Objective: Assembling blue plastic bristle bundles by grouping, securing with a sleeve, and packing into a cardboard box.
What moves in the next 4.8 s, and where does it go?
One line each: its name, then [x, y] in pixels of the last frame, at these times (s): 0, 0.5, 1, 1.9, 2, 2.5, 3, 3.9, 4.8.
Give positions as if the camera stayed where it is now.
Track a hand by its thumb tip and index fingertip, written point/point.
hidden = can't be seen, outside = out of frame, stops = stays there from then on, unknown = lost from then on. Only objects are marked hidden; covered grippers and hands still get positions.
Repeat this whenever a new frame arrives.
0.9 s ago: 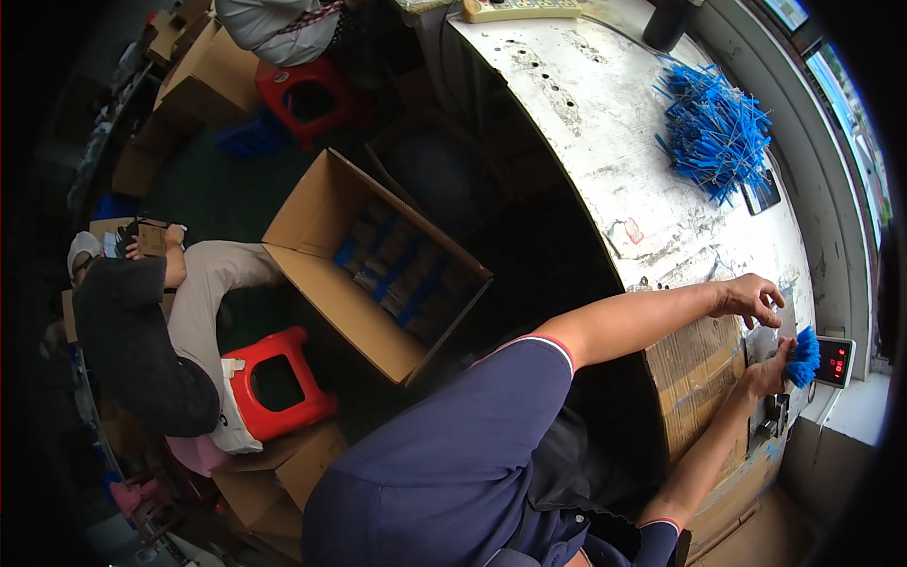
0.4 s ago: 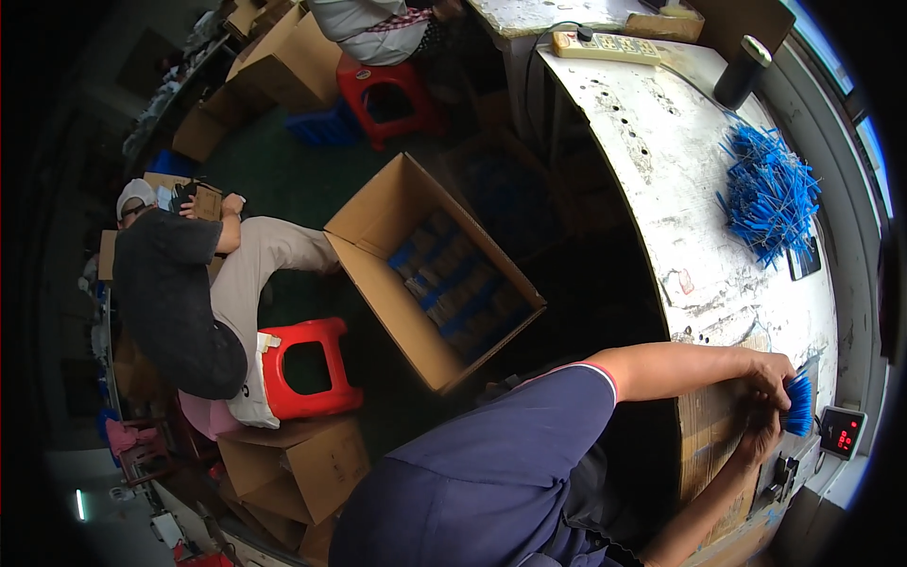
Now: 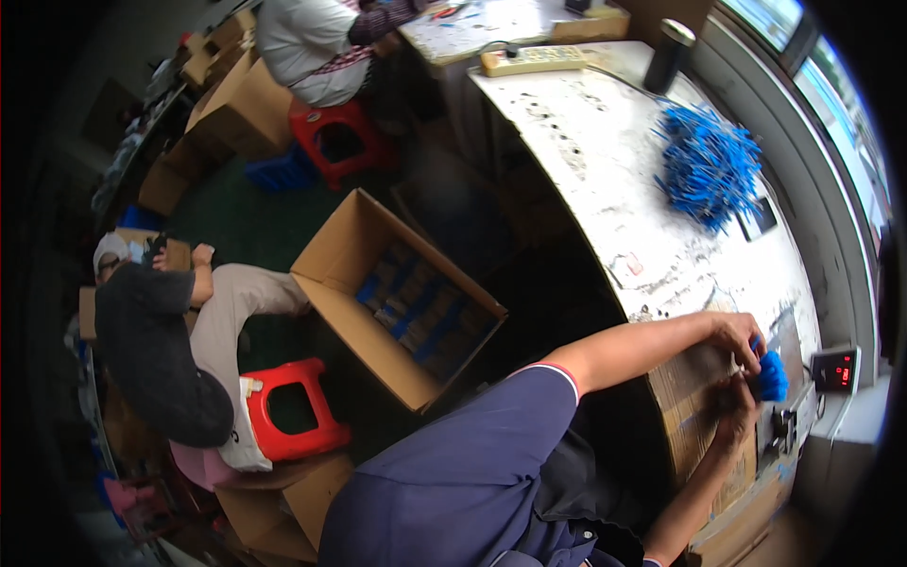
bundle of blue bristle brushes: [767, 378] [761, 467] [760, 461] [765, 460] [767, 458] [769, 461] [769, 461] [764, 470] [771, 460]
left hand: [756, 373]/[760, 366] [766, 315]/[766, 319] [763, 310]/[762, 312] [792, 350]/[786, 351] [795, 355]/[788, 356] [790, 359]/[784, 360] [790, 359]/[783, 360] [767, 407]/[770, 404] [782, 394]/[782, 389]
right hand: [739, 376]/[746, 369] [755, 441]/[755, 444] [755, 436]/[755, 440] [756, 446]/[757, 450] [757, 445]/[758, 450] [759, 446]/[760, 452] [761, 444]/[760, 450] [756, 452]/[756, 454] [761, 442]/[759, 447]

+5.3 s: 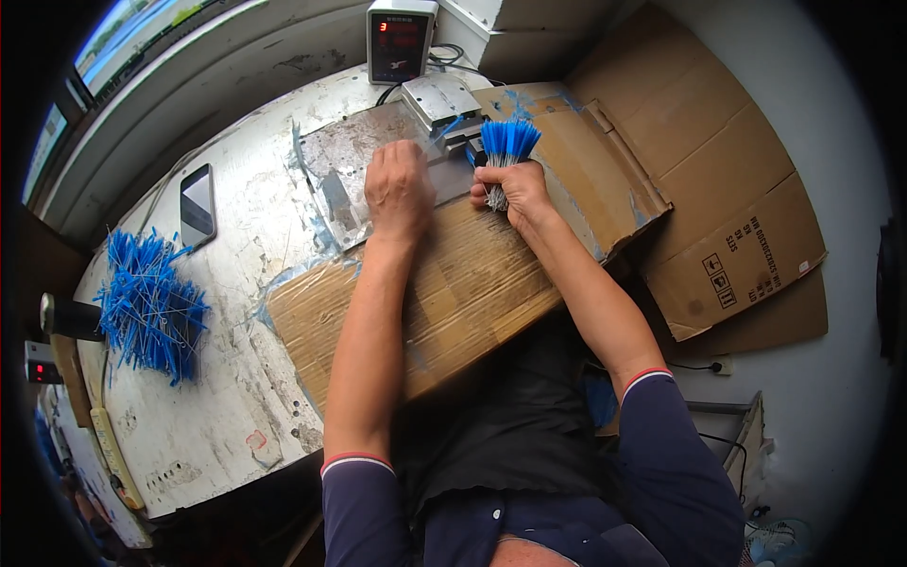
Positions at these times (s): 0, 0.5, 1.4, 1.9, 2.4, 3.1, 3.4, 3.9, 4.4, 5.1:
bundle of blue bristle brushes: [506, 152] [512, 159] [523, 174] [530, 169] [519, 161] [525, 161] [522, 161] [500, 167] [502, 154] [515, 158]
pair of thin blue brushes: [446, 129] [462, 147] [251, 161] [309, 117] [302, 121] [350, 109] [389, 100] [331, 126] [352, 126] [440, 140]
left hand: [420, 154]/[414, 152] [436, 164]/[431, 162] [277, 172]/[280, 172] [321, 149]/[314, 141] [320, 150]/[311, 142] [347, 147]/[338, 129] [388, 161]/[365, 108] [336, 152]/[340, 143] [355, 152]/[359, 146] [413, 168]/[422, 157]
right hand: [476, 170]/[482, 173] [487, 173]/[490, 171] [501, 184]/[501, 179] [503, 179]/[502, 173] [496, 174]/[495, 169] [498, 173]/[499, 168] [496, 175]/[497, 171] [472, 187]/[481, 183] [479, 175]/[485, 174] [492, 170]/[495, 168]

